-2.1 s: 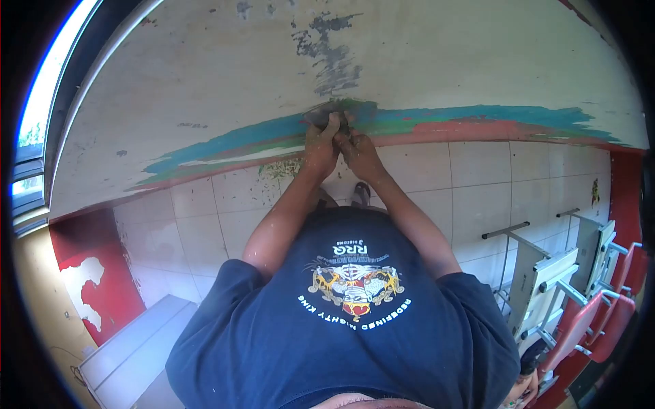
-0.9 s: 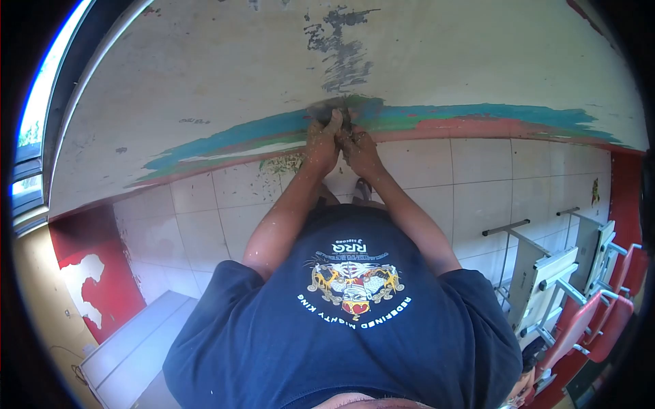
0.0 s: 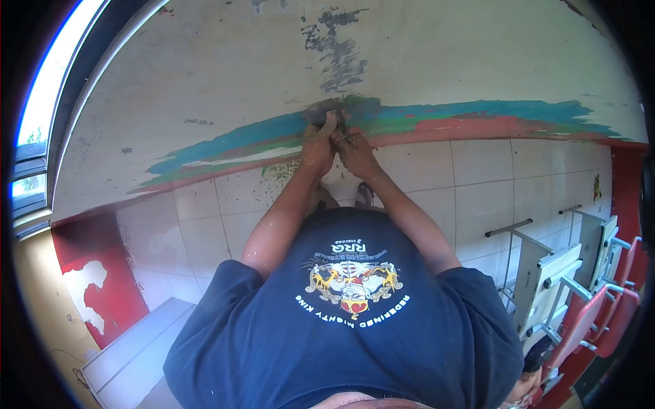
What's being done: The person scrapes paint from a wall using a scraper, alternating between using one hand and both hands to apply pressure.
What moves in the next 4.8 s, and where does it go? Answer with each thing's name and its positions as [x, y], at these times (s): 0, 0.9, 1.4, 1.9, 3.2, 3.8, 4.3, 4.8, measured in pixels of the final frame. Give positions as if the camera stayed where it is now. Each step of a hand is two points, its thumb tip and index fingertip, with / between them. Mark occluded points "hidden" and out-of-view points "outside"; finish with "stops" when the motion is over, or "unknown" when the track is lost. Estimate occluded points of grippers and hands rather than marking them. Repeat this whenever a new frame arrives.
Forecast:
left hand: [329, 109]/[341, 112] [334, 120]/[337, 123] [337, 115]/[337, 120] [331, 115]/[332, 116] [333, 118]/[332, 122] [333, 121]/[332, 125] [338, 117]/[334, 119] [336, 117]/[333, 119]
right hand: [332, 133]/[330, 137] [328, 133]/[321, 131] [318, 131]/[317, 124] [315, 131]/[305, 132] [315, 132]/[300, 143] [314, 137]/[302, 133] stops

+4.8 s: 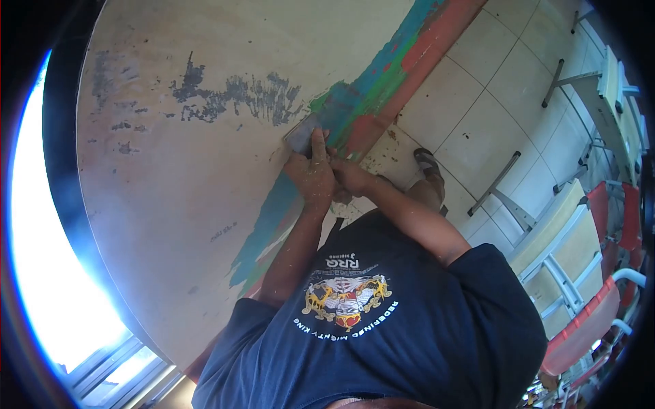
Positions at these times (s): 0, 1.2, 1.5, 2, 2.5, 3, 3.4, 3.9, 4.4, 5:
right hand: [321, 157]/[312, 161] [323, 151]/[314, 149] [321, 154]/[311, 151] [320, 153]/[312, 155] [317, 156]/[310, 163] [322, 153]/[312, 166] [326, 144]/[316, 162] [326, 146]/[314, 151] stops

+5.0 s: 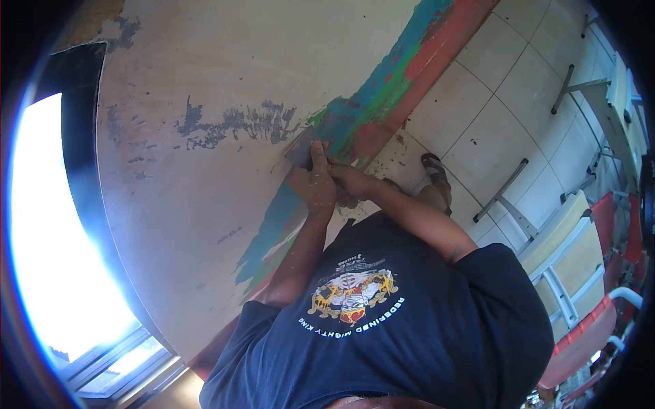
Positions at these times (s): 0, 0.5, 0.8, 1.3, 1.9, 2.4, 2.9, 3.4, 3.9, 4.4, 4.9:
right hand: [322, 160]/[316, 170] [323, 158]/[318, 166] [321, 161]/[314, 167] [326, 159]/[317, 167] [327, 164]/[318, 167] [323, 170]/[313, 173] [323, 170]/[314, 164] [323, 160]/[311, 169] [327, 157]/[325, 182] [325, 160]/[319, 175] [326, 155]/[315, 155]

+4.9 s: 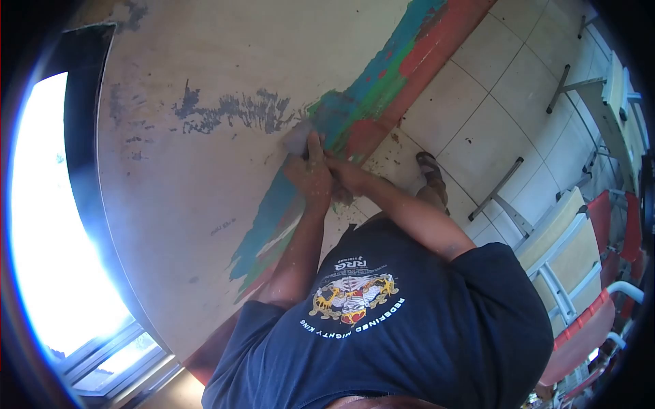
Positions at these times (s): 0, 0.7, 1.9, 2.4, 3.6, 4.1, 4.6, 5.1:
metal paint scraper: [302, 145] [305, 141] [304, 132] [303, 138] stops
right hand: [319, 148]/[309, 148] [320, 150]/[308, 151] [321, 143]/[310, 150] [320, 142]/[313, 159] stops

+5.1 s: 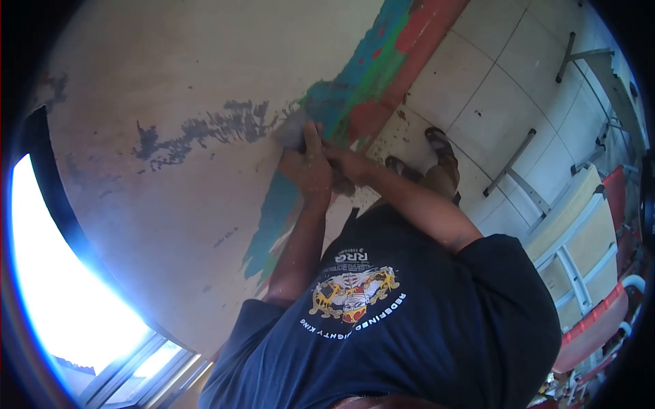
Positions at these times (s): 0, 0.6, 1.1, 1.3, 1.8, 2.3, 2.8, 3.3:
metal paint scraper: [297, 137] [299, 139] [315, 138] [338, 186] [353, 147] [319, 142] [302, 138] [305, 137]
left hand: [310, 129]/[314, 132] [311, 127]/[316, 131] [323, 140]/[321, 142] [310, 168]/[308, 159] [305, 195]/[311, 176] [306, 151]/[318, 144] [312, 131]/[321, 124] [311, 131]/[318, 124]
right hand: [318, 143]/[311, 161] [317, 148]/[322, 170] [335, 148]/[344, 174] [339, 191]/[362, 203] [372, 163]/[378, 172] [347, 174]/[348, 146] [332, 175]/[332, 189] [330, 160]/[323, 156]

